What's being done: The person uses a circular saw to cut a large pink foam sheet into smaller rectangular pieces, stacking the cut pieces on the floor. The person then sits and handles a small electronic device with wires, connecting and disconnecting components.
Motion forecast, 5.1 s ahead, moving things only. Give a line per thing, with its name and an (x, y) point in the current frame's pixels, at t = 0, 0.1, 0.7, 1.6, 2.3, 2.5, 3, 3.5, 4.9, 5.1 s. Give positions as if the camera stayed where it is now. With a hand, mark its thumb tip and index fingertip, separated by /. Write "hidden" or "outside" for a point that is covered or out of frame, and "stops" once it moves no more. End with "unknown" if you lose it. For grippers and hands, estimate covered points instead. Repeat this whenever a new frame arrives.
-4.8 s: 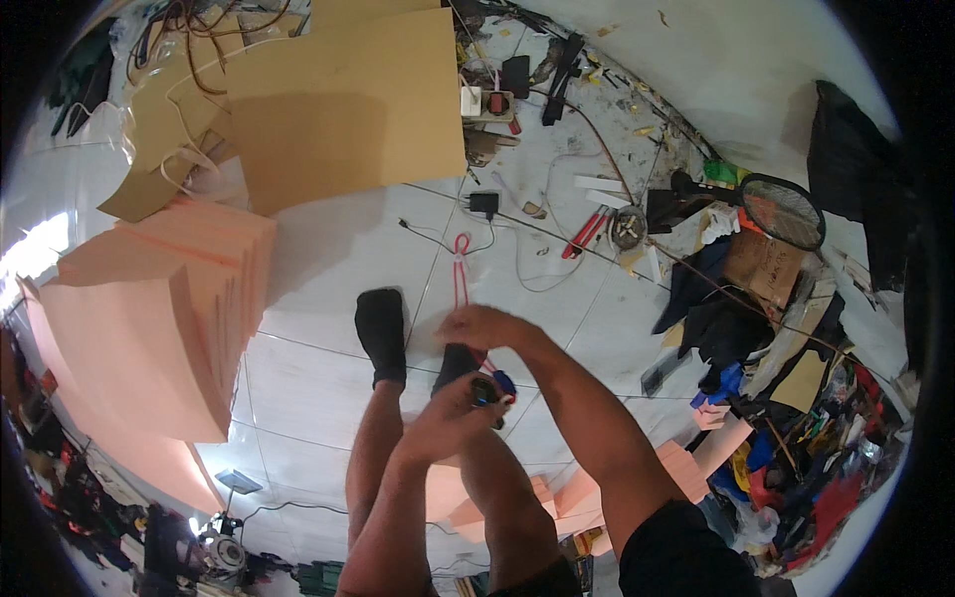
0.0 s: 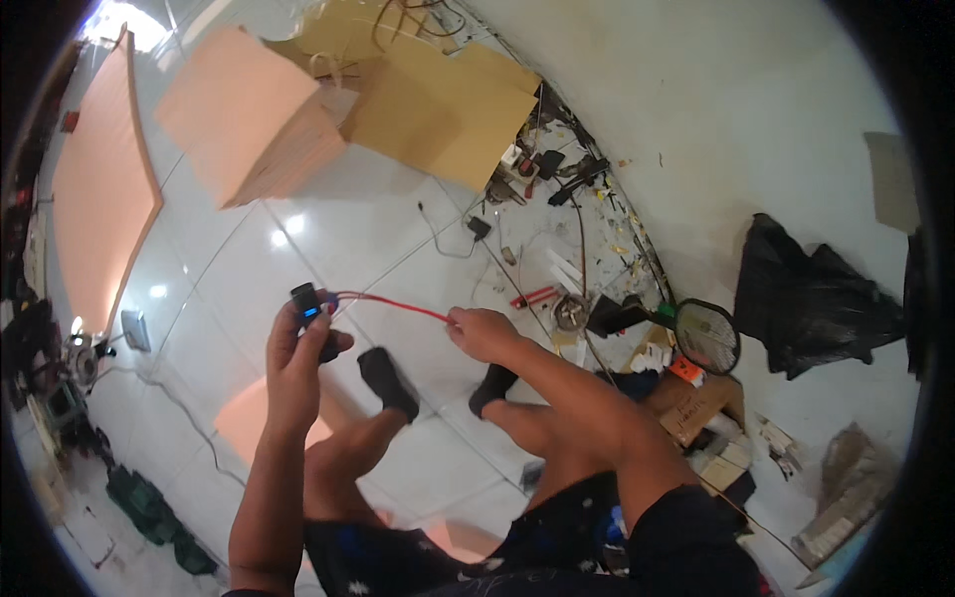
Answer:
black electronic device with blue display and red lanyard: (310, 313) (319, 299) (389, 273) (403, 262) (402, 262) (402, 261) (402, 262) (401, 263) (395, 256) (394, 255)
white charging cable: (500, 284) (500, 284) (500, 284) (492, 270) (482, 284) (482, 284) (479, 285) (479, 286) (425, 335) (425, 337)
left hand: (324, 323)/(326, 299) (330, 302)/(332, 281) (396, 274)/(394, 260) (381, 254)/(407, 245) unknown
right hand: (452, 333)/(459, 329) (445, 319)/(451, 314) (478, 266)/(483, 257) (519, 246)/(530, 240) (520, 246)/(530, 240) (519, 246)/(530, 240) (521, 246)/(531, 241) (523, 246)/(532, 241) (435, 279)/(432, 272) (432, 280)/(430, 276)

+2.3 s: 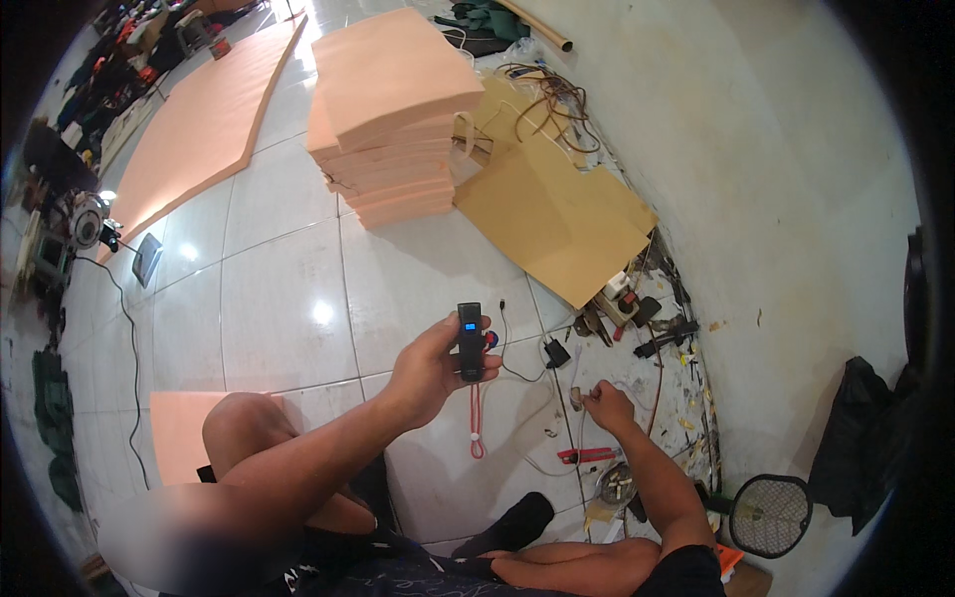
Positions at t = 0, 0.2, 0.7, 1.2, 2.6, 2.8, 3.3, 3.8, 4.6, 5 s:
white charging cable: (537, 424) (537, 424) (533, 425) (532, 425) (503, 423) (505, 425) (508, 435) (513, 440) (514, 440) (504, 440)
right hand: (583, 400)/(596, 398) (583, 400)/(596, 397) (585, 400)/(596, 398) (587, 401)/(598, 399) (502, 382)/(498, 374) (498, 382)/(494, 377) (480, 386)/(478, 384) (479, 385)/(477, 386) (483, 387)/(480, 386) (483, 405)/(484, 394)

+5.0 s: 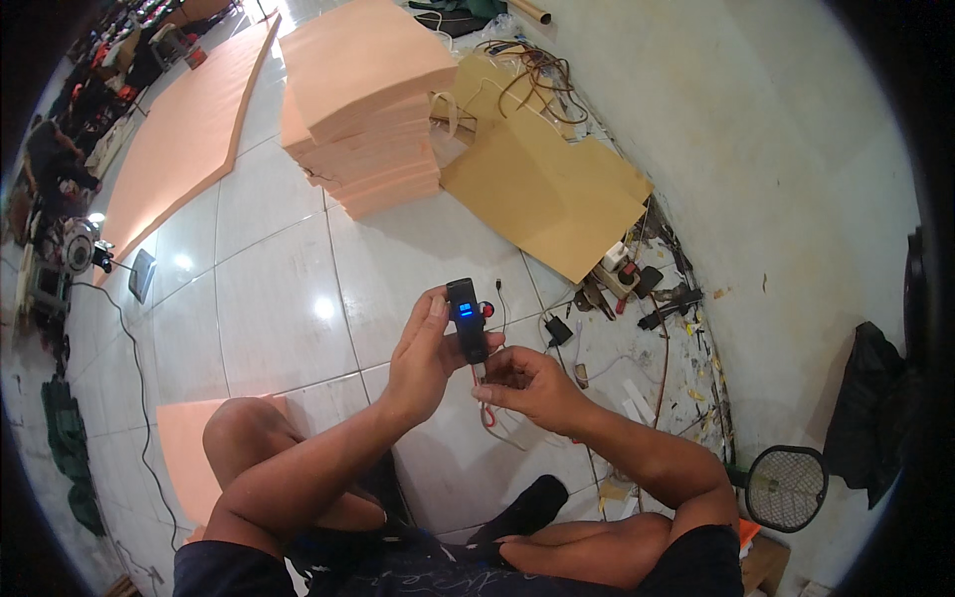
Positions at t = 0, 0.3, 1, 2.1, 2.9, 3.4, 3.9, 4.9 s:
black electronic device with blue display and red lanyard: (467, 321) (474, 330) (476, 337) stops
white charging cable: (497, 433) (482, 436) (476, 440) stops
left hand: (435, 299)/(462, 294) (446, 310)/(471, 300) (456, 315)/(479, 309) stops
right hand: (483, 391)/(484, 379) (509, 358)/(511, 331) (509, 362)/(499, 315) stops

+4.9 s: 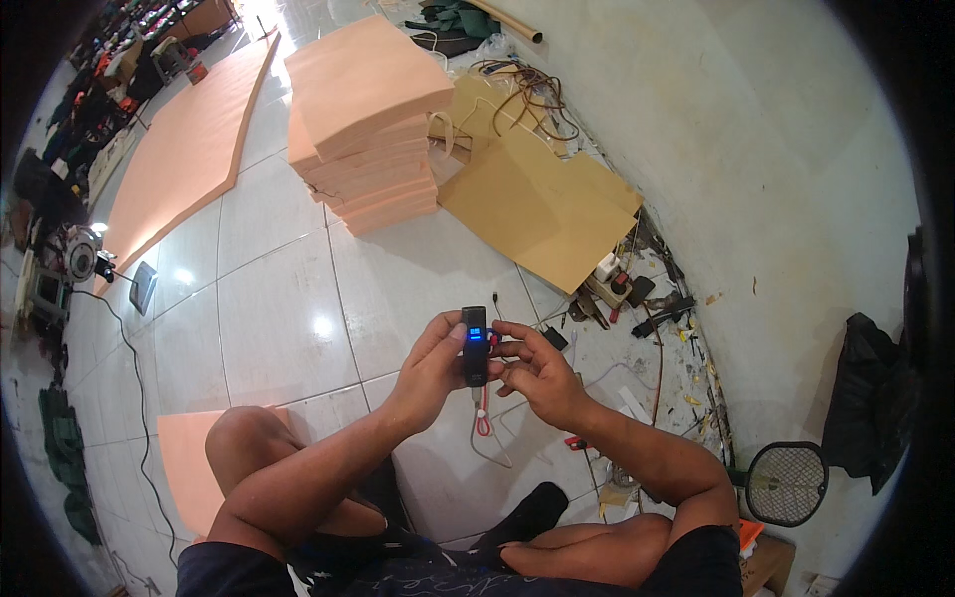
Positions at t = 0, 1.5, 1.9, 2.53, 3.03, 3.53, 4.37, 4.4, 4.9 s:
right hand: (505, 371)/(495, 327) (505, 374)/(495, 327) (504, 374)/(494, 326) (501, 374)/(494, 327) (503, 374)/(494, 328) (500, 373)/(491, 329) (500, 376)/(493, 331) (500, 378)/(493, 332) (484, 377)/(489, 369)

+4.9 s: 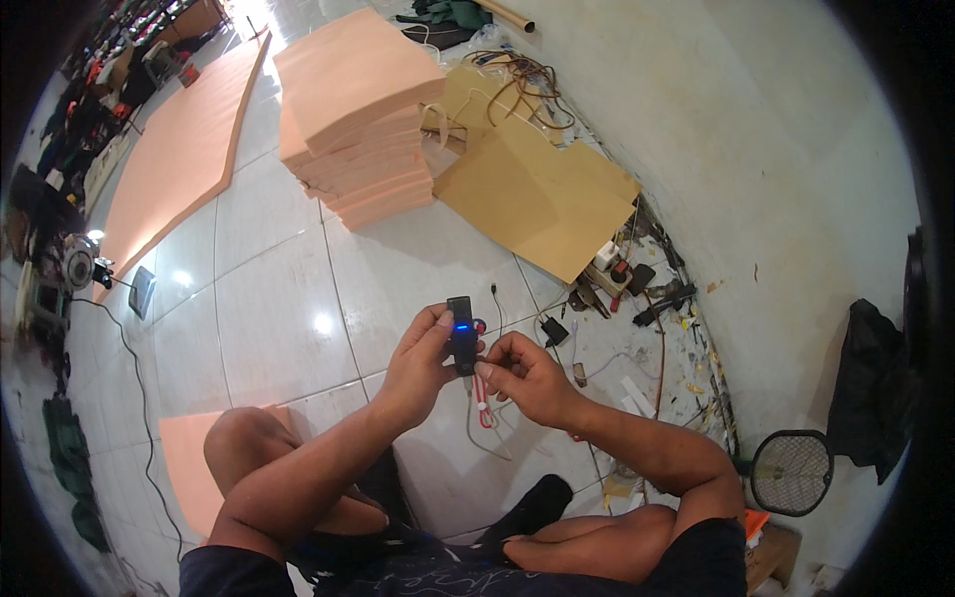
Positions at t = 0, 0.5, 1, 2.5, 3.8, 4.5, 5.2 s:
black electronic device with blue display and red lanyard: (463, 334) (467, 332) (483, 330) (478, 336) (474, 338) (473, 336) (473, 325)
white charging cable: (472, 439) (484, 435) (522, 434) (496, 441) (484, 438) stops
left hand: (445, 313)/(464, 312) (447, 315)/(467, 312) (463, 327)/(471, 310) (454, 313)/(469, 289) (449, 312)/(463, 288) (446, 312)/(462, 290) (476, 344)/(483, 326)
right hand: (483, 370)/(488, 362) (477, 371)/(473, 359) (487, 360)/(474, 365) (474, 383)/(475, 371) (472, 386)/(470, 369) (472, 382)/(473, 368) (474, 372)/(471, 357)

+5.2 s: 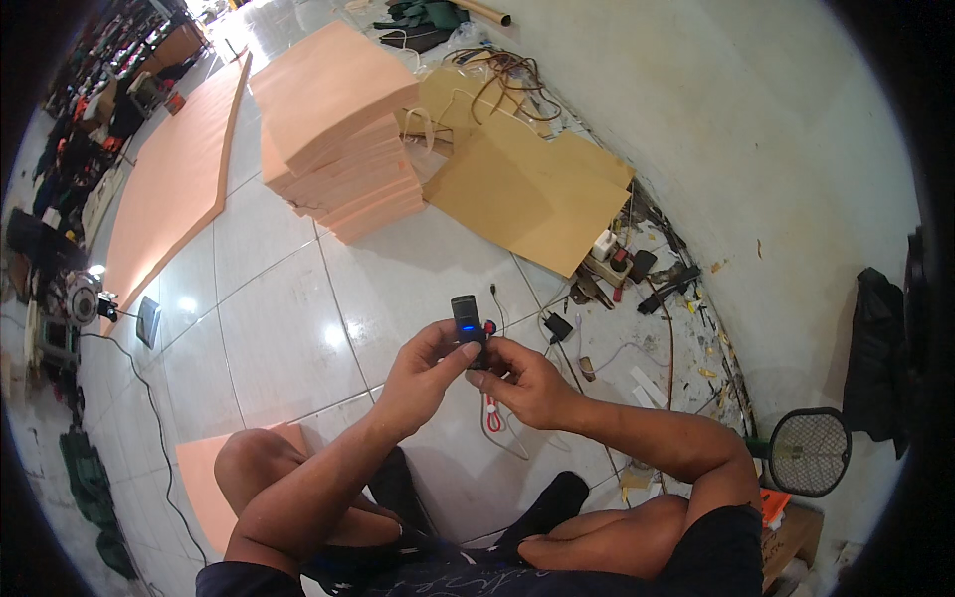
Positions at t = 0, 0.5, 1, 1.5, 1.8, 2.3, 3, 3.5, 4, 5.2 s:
black electronic device with blue display and red lanyard: (469, 331) (457, 331) (449, 326) (444, 325) (443, 325) (446, 327) (450, 327) (454, 328) (453, 330) (446, 326)
white charging cable: (489, 439) (492, 432) (491, 428) (496, 428) (511, 430) (503, 431) (495, 435) (492, 436) (491, 437) (511, 430)
left hand: (473, 350)/(479, 331) (466, 343)/(468, 327) (455, 335)/(458, 320) (450, 334)/(452, 321) (452, 334)/(452, 320) (452, 336)/(453, 321) (456, 337)/(457, 321) (461, 342)/(462, 326) (461, 341)/(463, 327) (453, 335)/(453, 320)

